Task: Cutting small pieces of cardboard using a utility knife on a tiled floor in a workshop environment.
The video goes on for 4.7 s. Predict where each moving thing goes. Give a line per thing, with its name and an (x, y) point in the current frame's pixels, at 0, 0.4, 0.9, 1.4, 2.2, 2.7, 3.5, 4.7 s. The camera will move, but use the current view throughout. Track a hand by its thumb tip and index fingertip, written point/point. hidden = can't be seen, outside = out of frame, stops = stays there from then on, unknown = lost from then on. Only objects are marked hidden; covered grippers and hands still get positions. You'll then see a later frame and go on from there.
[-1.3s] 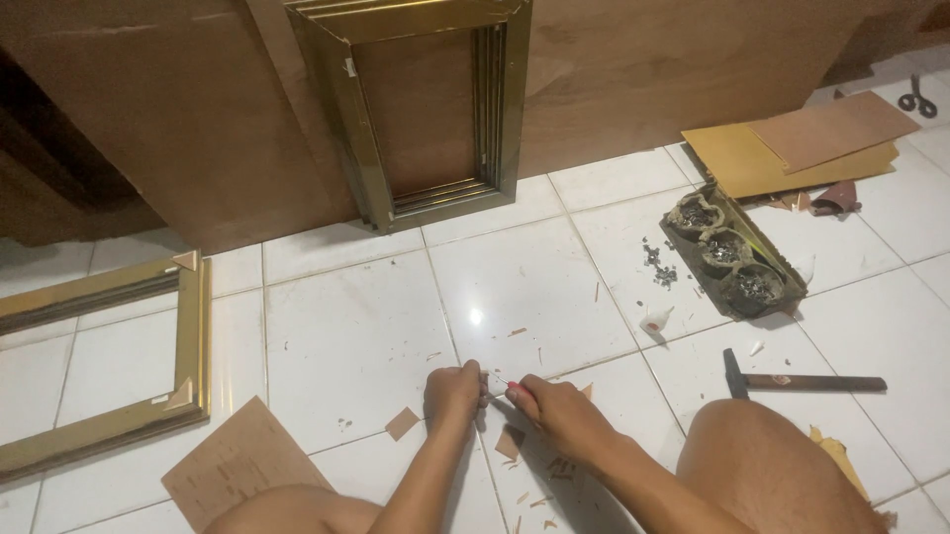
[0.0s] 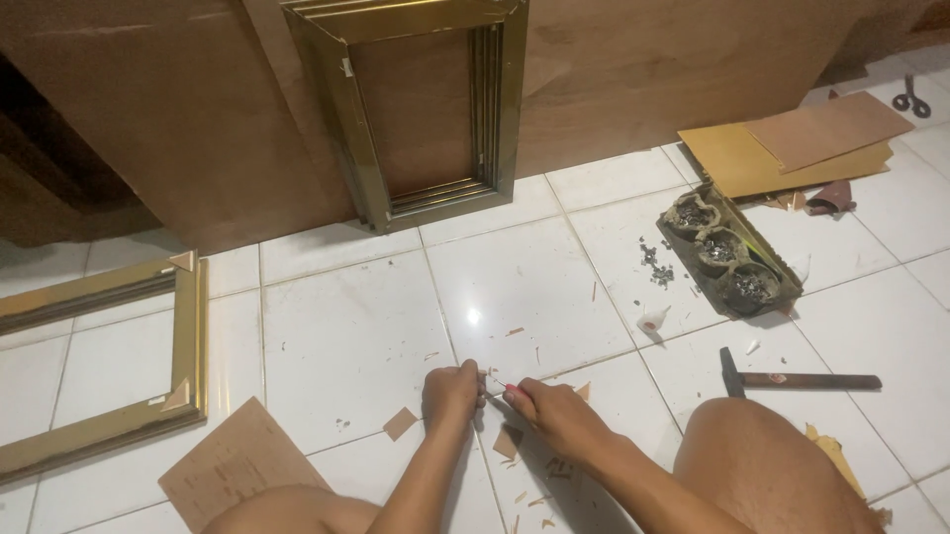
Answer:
red utility knife: (512, 390) (513, 389) (510, 391) (504, 389) (539, 373) (511, 394) (517, 401) (561, 382)
small brown cardboard piece: (482, 380) (483, 380) (483, 380) (483, 378) (503, 378) (470, 382) (473, 384) (499, 369)
left hand: (468, 377)/(486, 388) (468, 379)/(486, 388) (469, 380)/(482, 393) (469, 381)/(482, 393) (499, 388)/(504, 404) (467, 381)/(467, 394) (465, 384)/(471, 395) (491, 364)/(500, 394)
right hand: (509, 389)/(537, 416) (509, 389)/(536, 416) (506, 390)/(532, 416) (501, 383)/(516, 412) (511, 378)/(531, 393) (507, 397)/(522, 423) (514, 410)/(531, 424) (561, 395)/(584, 389)

